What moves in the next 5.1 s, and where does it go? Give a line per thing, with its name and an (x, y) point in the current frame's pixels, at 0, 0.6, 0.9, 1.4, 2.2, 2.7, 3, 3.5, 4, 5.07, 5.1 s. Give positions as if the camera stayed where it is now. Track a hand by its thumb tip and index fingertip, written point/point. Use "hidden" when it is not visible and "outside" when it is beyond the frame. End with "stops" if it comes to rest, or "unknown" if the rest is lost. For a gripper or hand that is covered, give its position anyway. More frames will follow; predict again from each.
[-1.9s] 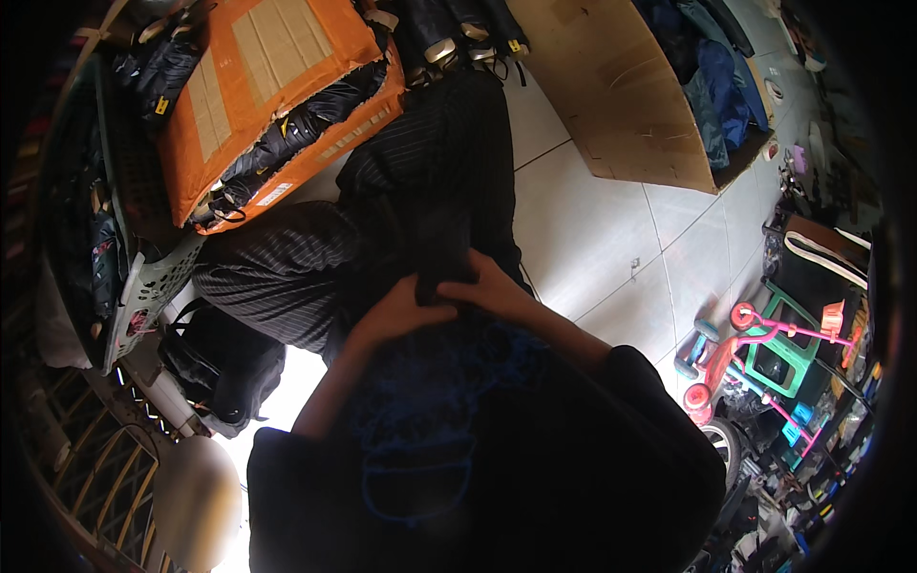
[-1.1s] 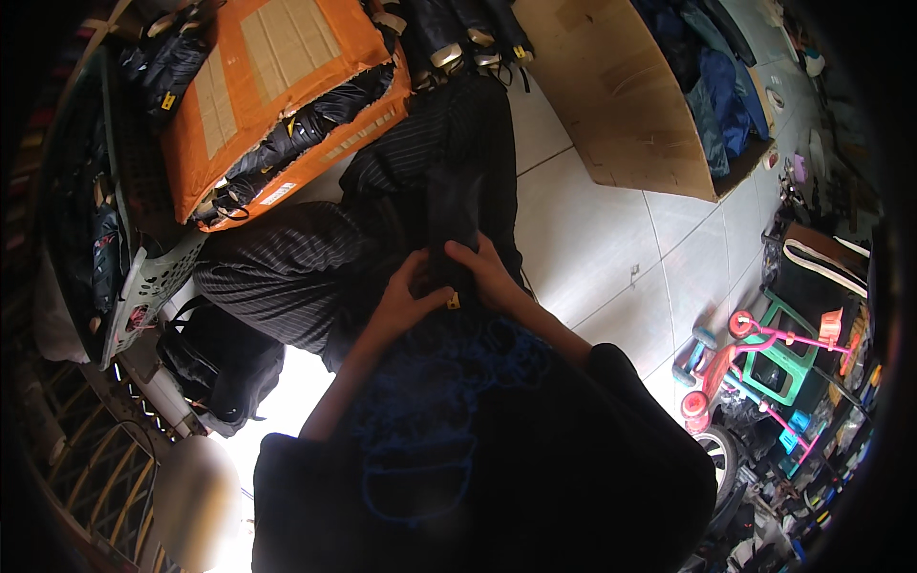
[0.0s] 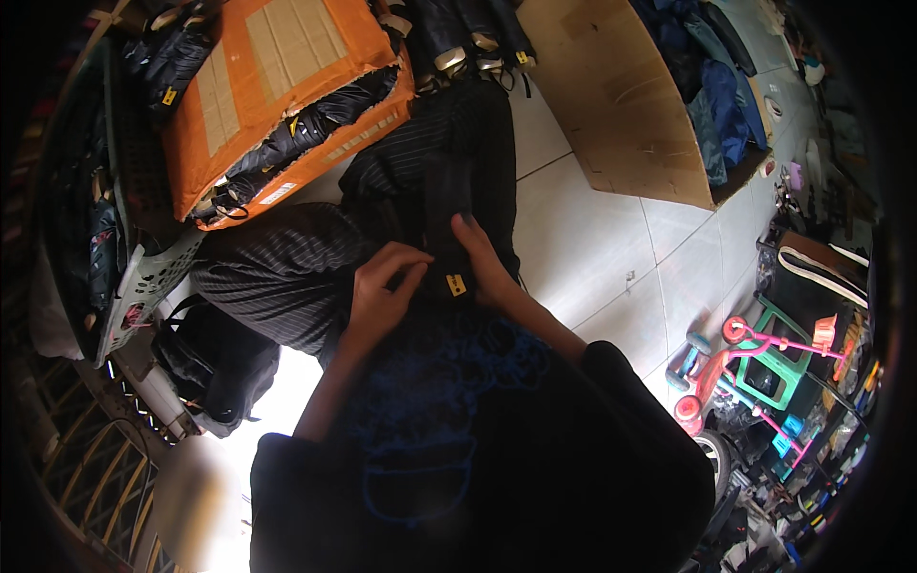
folded black umbrella in sleeve: (449, 229) (443, 222) (445, 224) (445, 222) (434, 220) (435, 216) (443, 223) (438, 213) (435, 214) (486, 16) (486, 15)
left hand: (425, 271)/(425, 262) (425, 259)/(426, 251) (436, 252)/(434, 246) (438, 254)/(436, 248) (424, 250)/(421, 237) (424, 248)/(419, 245) (455, 277)/(433, 227) (449, 271)/(439, 224) (447, 280)/(444, 237) (421, 243)/(420, 210) (423, 243)/(422, 210)
right hand: (444, 227)/(439, 207) (437, 246)/(442, 201) (446, 245)/(456, 209) (448, 254)/(461, 207) (440, 242)/(443, 210) (435, 245)/(452, 201) (443, 217)/(448, 197) (438, 212)/(425, 217) (446, 199)/(419, 219) (491, 33)/(514, 18) (493, 35)/(516, 19)

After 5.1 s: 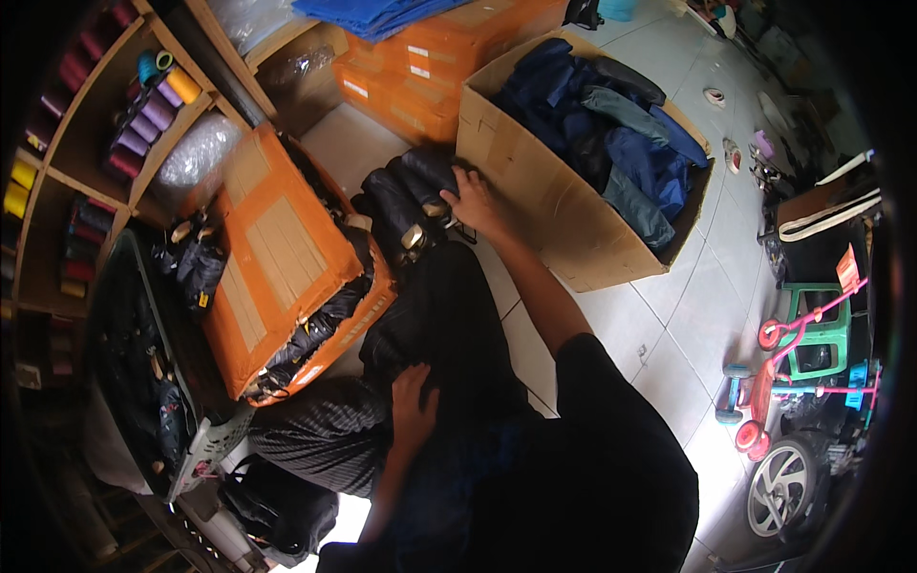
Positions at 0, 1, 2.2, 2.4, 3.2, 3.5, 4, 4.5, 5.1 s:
dark fabric umbrella sleeve: hidden hidden (284, 302) (273, 307) (259, 355) (265, 385) (265, 385) (272, 370) (244, 372)
folded black umbrella with white lettering: hidden hidden (155, 273) (155, 273) (155, 273) (173, 253) (189, 251) (254, 306) (273, 305)
left hand: (436, 393)/(428, 368) (435, 388)/(436, 375) (318, 331)/(296, 310) (305, 335)/(277, 308) (272, 380)/(267, 387) (281, 411)/(274, 420) (278, 405)/(274, 417) (295, 391)/(286, 403) (262, 397)/(251, 402)
right hand: (445, 192)/(460, 168) (614, 123)/(618, 115) (321, 330)/(308, 317) (316, 326)/(305, 316) (233, 273)/(221, 266) (192, 253)/(170, 236) (211, 228)/(216, 212) (303, 291)/(291, 263) (274, 290)/(266, 268)

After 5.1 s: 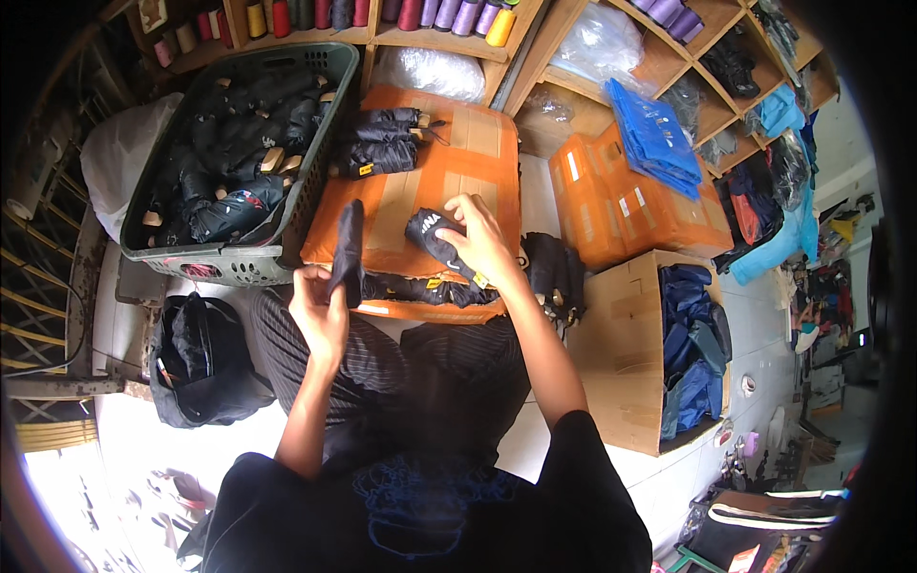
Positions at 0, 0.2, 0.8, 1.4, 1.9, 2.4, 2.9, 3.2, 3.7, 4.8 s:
dark fabric umbrella sleeve: (348, 252) (353, 238) (387, 231) (383, 249) (389, 272) (397, 303) (401, 314) (397, 313) (384, 318) (409, 336)
folded black umbrella with white lettering: (447, 244) (449, 242) (462, 313) (461, 320) (450, 370) (455, 393) (460, 380) (461, 378) (459, 387) (437, 419)
left hand: (337, 284)/(326, 278) (342, 259)/(329, 254) (404, 264)/(396, 252) (419, 275)/(412, 268) (428, 312)/(417, 309) (418, 367)/(413, 359) (424, 364)/(417, 348) (426, 358)/(424, 349) (426, 362)/(424, 348) (417, 407)/(421, 384)
right hand: (439, 231)/(447, 211) (433, 253)/(451, 210) (452, 306)/(443, 264) (433, 306)/(451, 265) (429, 345)/(435, 316) (434, 374)/(446, 337) (437, 373)/(460, 339) (439, 375)/(458, 343) (434, 379)/(448, 343) (432, 398)/(439, 382)

